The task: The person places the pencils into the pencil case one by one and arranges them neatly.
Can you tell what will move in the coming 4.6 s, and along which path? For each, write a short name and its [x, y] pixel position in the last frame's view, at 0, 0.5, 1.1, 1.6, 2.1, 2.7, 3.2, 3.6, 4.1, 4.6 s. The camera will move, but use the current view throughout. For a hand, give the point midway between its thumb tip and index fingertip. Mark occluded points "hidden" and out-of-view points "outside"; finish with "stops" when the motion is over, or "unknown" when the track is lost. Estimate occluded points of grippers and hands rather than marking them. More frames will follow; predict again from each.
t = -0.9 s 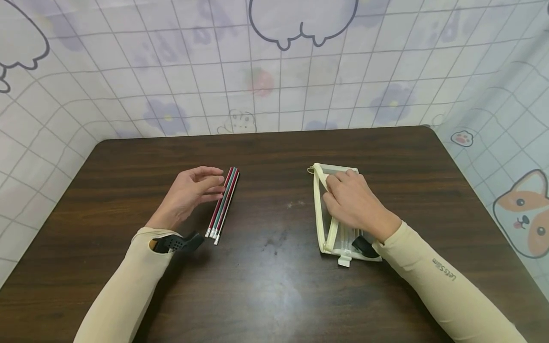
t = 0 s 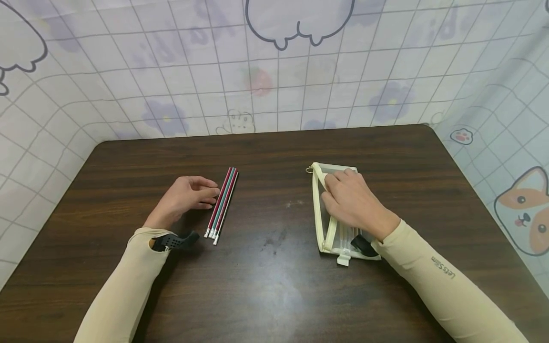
red striped pencil: [218, 202] [218, 204] [216, 201] [212, 197] [213, 197] [229, 194] [253, 197] [271, 196] [301, 198] [316, 200]
left hand: [220, 190] [223, 197] [221, 197] [218, 193] [221, 188] [235, 188] [255, 190] [271, 190] [298, 191] [315, 196]

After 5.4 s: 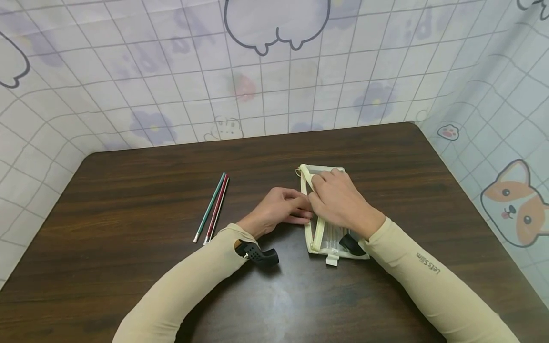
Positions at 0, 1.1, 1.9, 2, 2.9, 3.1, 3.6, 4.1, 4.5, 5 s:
teal striped pencil: [209, 208] [209, 208] [209, 208] [208, 207] [204, 205] [203, 208] [205, 206] [222, 202] [245, 200] [268, 195]
left hand: [310, 201] [226, 184] [210, 195] [211, 198] [209, 200] [209, 200] [213, 197] [225, 195] [246, 193] [267, 188]

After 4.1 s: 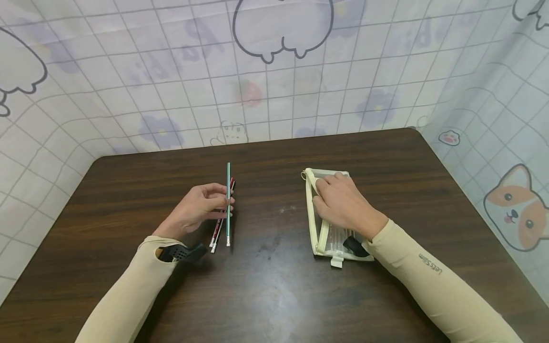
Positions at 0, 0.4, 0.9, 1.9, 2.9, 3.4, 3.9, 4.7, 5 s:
teal striped pencil: [229, 204] [252, 202] [274, 196] [308, 203] hidden hidden hidden hidden hidden
left hand: [231, 197] [251, 195] [272, 191] [306, 200] [313, 204] [279, 192] [234, 181] [224, 195] [227, 203]

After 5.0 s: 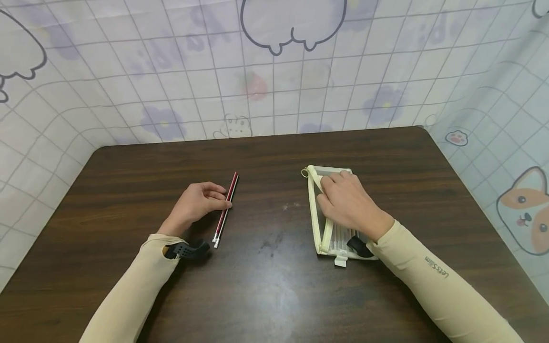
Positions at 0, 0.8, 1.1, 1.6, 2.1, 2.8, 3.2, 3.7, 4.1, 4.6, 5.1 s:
red striped pencil: [225, 207] [227, 208] [227, 208] [223, 206] [230, 200] [253, 200] [278, 200] [314, 202] [325, 197] [330, 198] [332, 193]
left hand: [230, 198] [229, 200] [230, 201] [227, 197] [232, 192] [248, 191] [264, 189] [290, 190] [307, 188] [317, 196] [322, 199]

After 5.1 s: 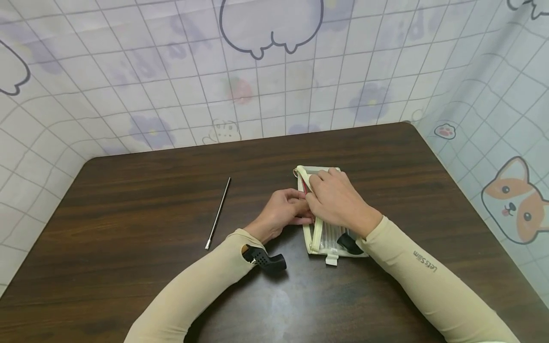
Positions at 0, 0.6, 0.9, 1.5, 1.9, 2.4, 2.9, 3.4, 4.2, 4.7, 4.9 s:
black striped pencil: [219, 212] [219, 212] [219, 212] [219, 212] [219, 212] [217, 213] [216, 212] [232, 211] [268, 207] [292, 200] [298, 199]
left hand: [310, 199] [287, 192] [262, 185] [223, 186] [215, 193] [220, 201] [221, 201] [235, 199] [267, 196] [288, 191] [293, 190]

